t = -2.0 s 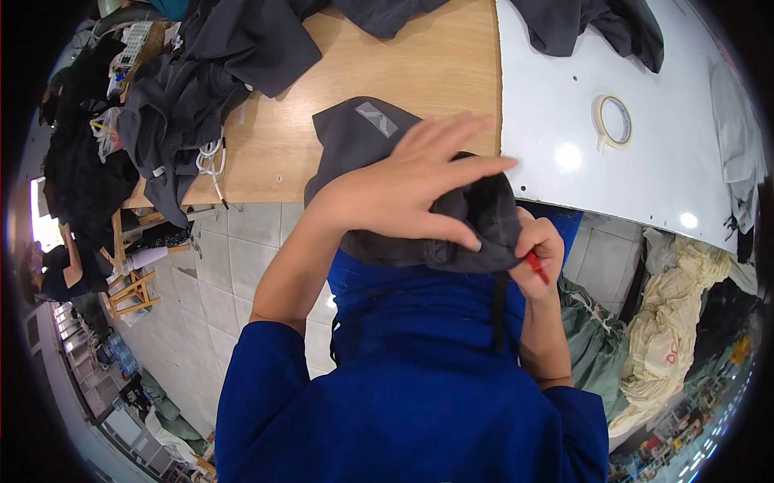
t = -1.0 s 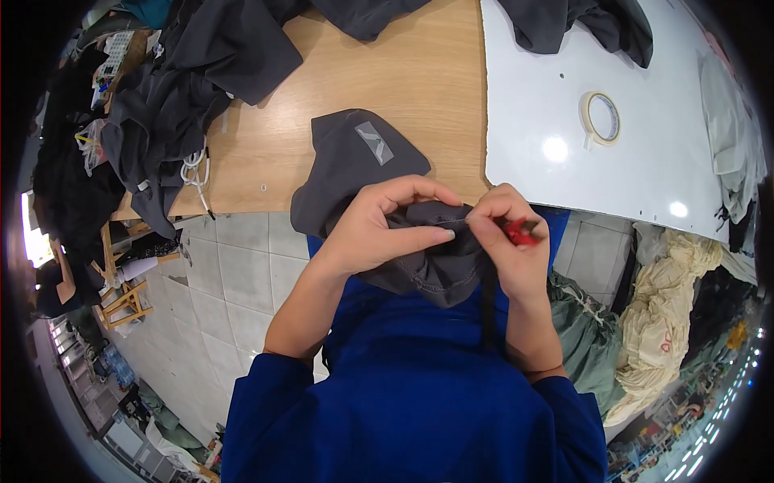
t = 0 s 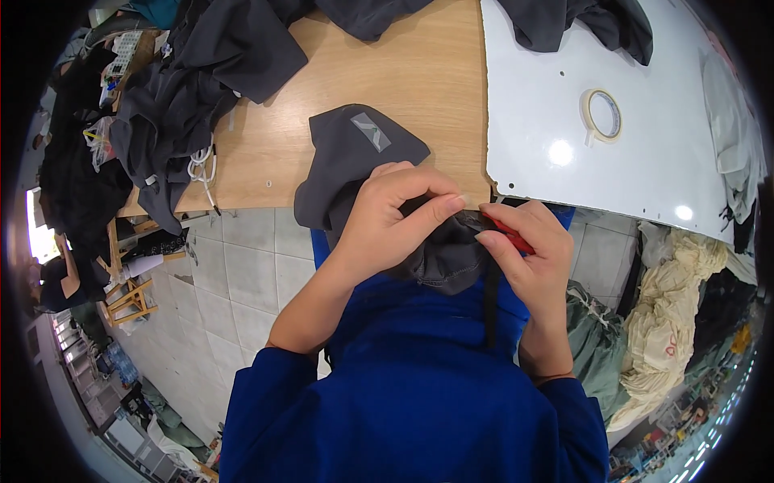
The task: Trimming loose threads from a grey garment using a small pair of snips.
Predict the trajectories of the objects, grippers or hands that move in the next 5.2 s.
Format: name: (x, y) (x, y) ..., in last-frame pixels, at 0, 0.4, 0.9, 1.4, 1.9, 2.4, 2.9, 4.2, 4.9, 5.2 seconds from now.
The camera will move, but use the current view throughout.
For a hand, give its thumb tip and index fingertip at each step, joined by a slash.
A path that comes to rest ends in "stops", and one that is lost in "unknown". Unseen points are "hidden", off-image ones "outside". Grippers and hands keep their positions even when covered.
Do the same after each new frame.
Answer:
red thread snips: (503, 231) (503, 231) (507, 220) (476, 208) (465, 194) (507, 190) (626, 163) (442, 202) (513, 189) (590, 190)
grey shorts: (381, 199) (380, 197) (386, 198) (388, 202) (385, 194) (384, 188) (355, 31) (362, 101) (364, 125) (324, 126)
left hand: (456, 204)/(453, 204) (460, 205)/(456, 207) (433, 195)/(432, 186) (413, 166)/(408, 159) (408, 161)/(407, 154) (267, 169)/(255, 140) (217, 94)/(217, 65) (388, 133)/(418, 135) (373, 164)/(399, 163) (279, 160)/(296, 152)
right hand: (482, 232)/(493, 211) (479, 235)/(492, 212) (483, 231)/(500, 199) (455, 214)/(472, 177) (464, 206)/(475, 182) (481, 196)/(492, 164) (595, 155)/(596, 136) (430, 213)/(415, 176) (481, 187)/(480, 182) (568, 185)/(562, 179)

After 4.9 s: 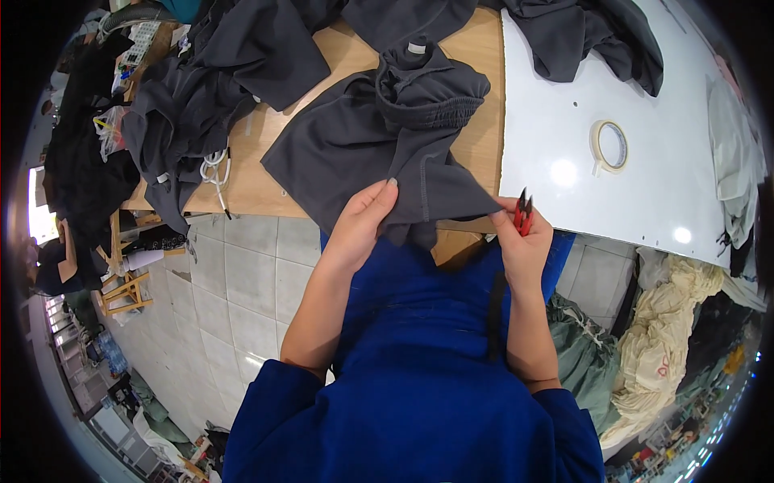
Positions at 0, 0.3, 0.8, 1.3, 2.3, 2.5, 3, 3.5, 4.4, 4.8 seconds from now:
red thread snips: (522, 215) (594, 218) (569, 205) (469, 94) (565, 177) (546, 177) (545, 175) (543, 178) (436, 132) (497, 212)
grey shorts: (387, 145) (345, 141) (347, 142) (355, 146) (377, 169) (169, 99) (165, 109) (170, 102) stops
grey shorts: (405, 18) (405, 18) (405, 18) (405, 18) (405, 18) (405, 18) (405, 18) (405, 18) outside (403, 107)
left hand: (391, 183)/(416, 183) (298, 171)/(315, 165) (372, 178)/(348, 138) (397, 190)/(366, 182) (375, 183)/(353, 150) (160, 113)/(132, 104) (162, 130)/(153, 143) (191, 158)/(171, 166) (333, 89)/(326, 72) (367, 101)/(354, 85)
right hand: (492, 211)/(492, 206) (574, 212)/(568, 206) (557, 191)/(553, 179) (458, 94)/(461, 92) (561, 167)/(561, 144) (550, 175)/(547, 147) (548, 173)/(548, 150) (550, 172)/(549, 149) (418, 142)/(419, 139) (480, 214)/(471, 188)

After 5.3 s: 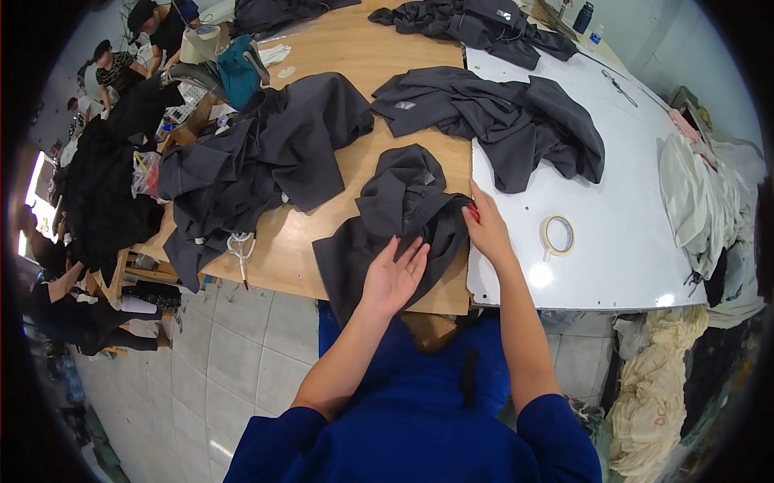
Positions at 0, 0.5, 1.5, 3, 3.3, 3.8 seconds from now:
red thread snips: (473, 211) (481, 306) (466, 286) (472, 299) (473, 297) (466, 314)
grey shorts: (397, 229) (391, 246) (408, 252) (413, 252) stops
left hand: (394, 241)/(407, 236) (350, 228)/(389, 206) (376, 247)/(407, 227) (421, 268)/(433, 251) (427, 271)/(437, 254) (405, 262)/(439, 251)
right hand: (465, 210)/(468, 187) (471, 312)/(471, 287) (465, 293)/(474, 275) (466, 304)/(476, 284) (467, 301)/(476, 281) (441, 309)/(458, 280)

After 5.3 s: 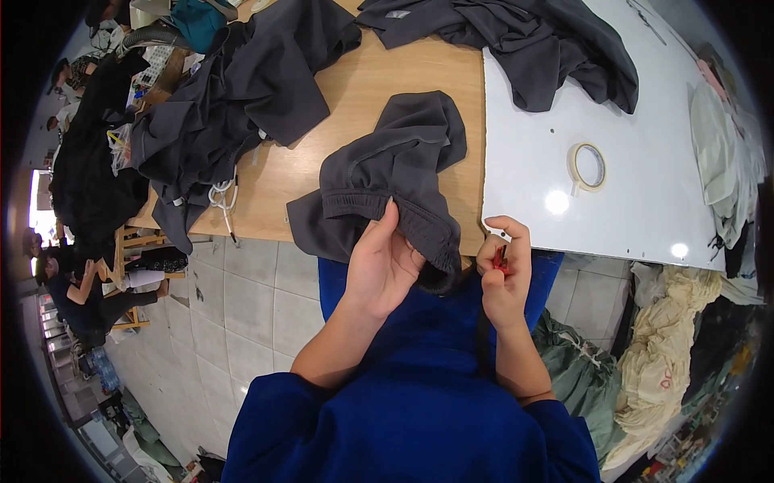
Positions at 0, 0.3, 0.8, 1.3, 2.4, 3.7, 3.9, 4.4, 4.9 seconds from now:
red thread snips: (501, 258) (475, 258) (484, 213) (446, 188) (441, 223) (471, 230) (554, 233) (502, 256) (474, 242)
grey shorts: (389, 184) (385, 190) (393, 207) (400, 209) (402, 209) (414, 207) (438, 227) (428, 189) (433, 189)
left hand: (386, 202)/(415, 191) (362, 208)/(389, 184) (329, 207)/(361, 188) (377, 215)/(383, 201) (402, 239)/(404, 212) (409, 295)/(409, 270) (358, 255)/(380, 222) (375, 206)/(390, 177) (414, 234)/(418, 204)
right hand: (465, 275)/(487, 227) (443, 260)/(449, 250) (462, 224)/(464, 191) (447, 196)/(441, 178) (443, 233)/(445, 211) (462, 231)/(465, 215) (543, 204)/(532, 159) (488, 256)/(496, 224) (461, 242)/(476, 220)

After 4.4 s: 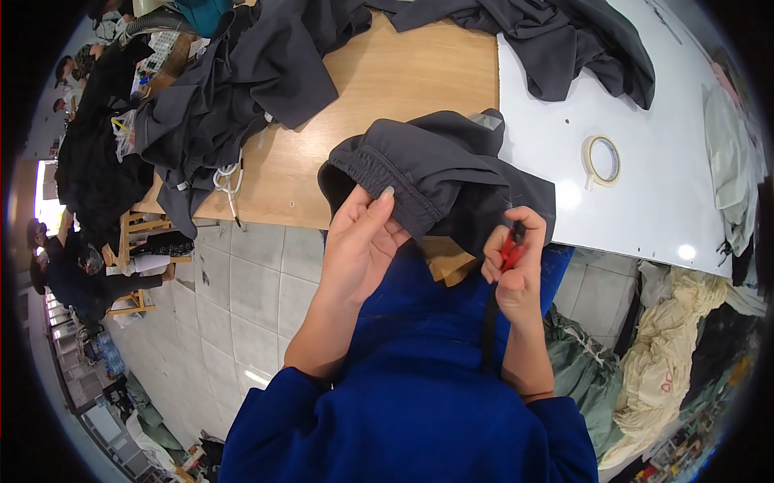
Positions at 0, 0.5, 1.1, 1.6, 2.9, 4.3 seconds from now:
red thread snips: (512, 248) (483, 232) (486, 230) (495, 233) (460, 267) (460, 235)
grey shorts: (435, 175) (440, 176) (439, 173) (438, 174) (417, 179) (429, 194)
left hand: (380, 193)/(396, 163) (420, 222)/(424, 191) (426, 225)/(430, 192) (428, 226)/(432, 192) (427, 203)/(421, 210) (419, 238)/(381, 166)
right hand: (497, 248)/(505, 214) (469, 232)/(486, 209) (472, 229)/(489, 209) (478, 232)/(493, 215) (450, 263)/(442, 238) (457, 240)/(460, 215)

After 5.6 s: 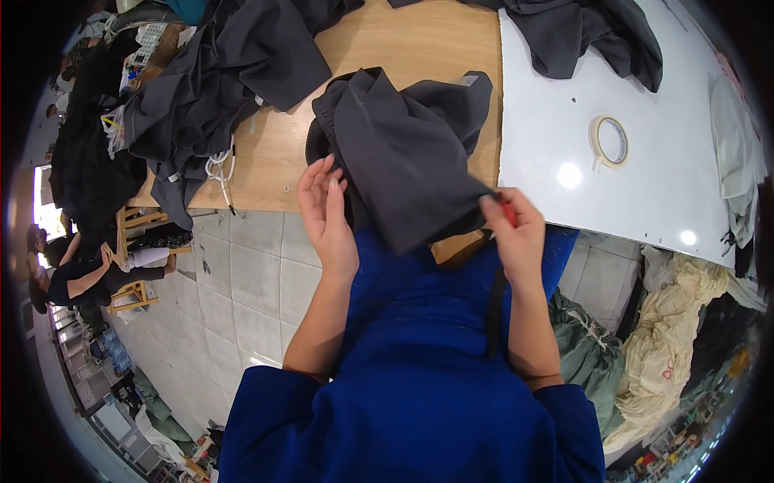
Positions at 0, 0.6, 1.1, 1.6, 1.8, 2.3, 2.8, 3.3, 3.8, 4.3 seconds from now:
red thread snips: (507, 211) (506, 204) (558, 219) (471, 229) (468, 236) (462, 231) (459, 228) (497, 179) (478, 169) (476, 175)
grey shorts: (405, 157) (427, 148) (424, 154) (423, 164) (423, 166) (428, 168) (430, 169) (430, 180) stops
left hand: (327, 183)/(316, 160) (352, 174)/(335, 151) (361, 189)/(348, 188) (357, 204)/(377, 175) (350, 204)/(384, 172) (344, 199)/(391, 170) (346, 202)/(392, 172) (357, 208)/(399, 184) (422, 228)/(423, 197) (428, 234)/(428, 205)
right hand: (492, 197)/(492, 197) (498, 197)/(495, 177) (556, 203)/(543, 186) (451, 228)/(451, 195) (448, 236)/(457, 203) (452, 233)/(462, 204) (454, 234)/(462, 208) (492, 192)/(492, 166) (477, 176)/(477, 152) (476, 179)/(474, 155)

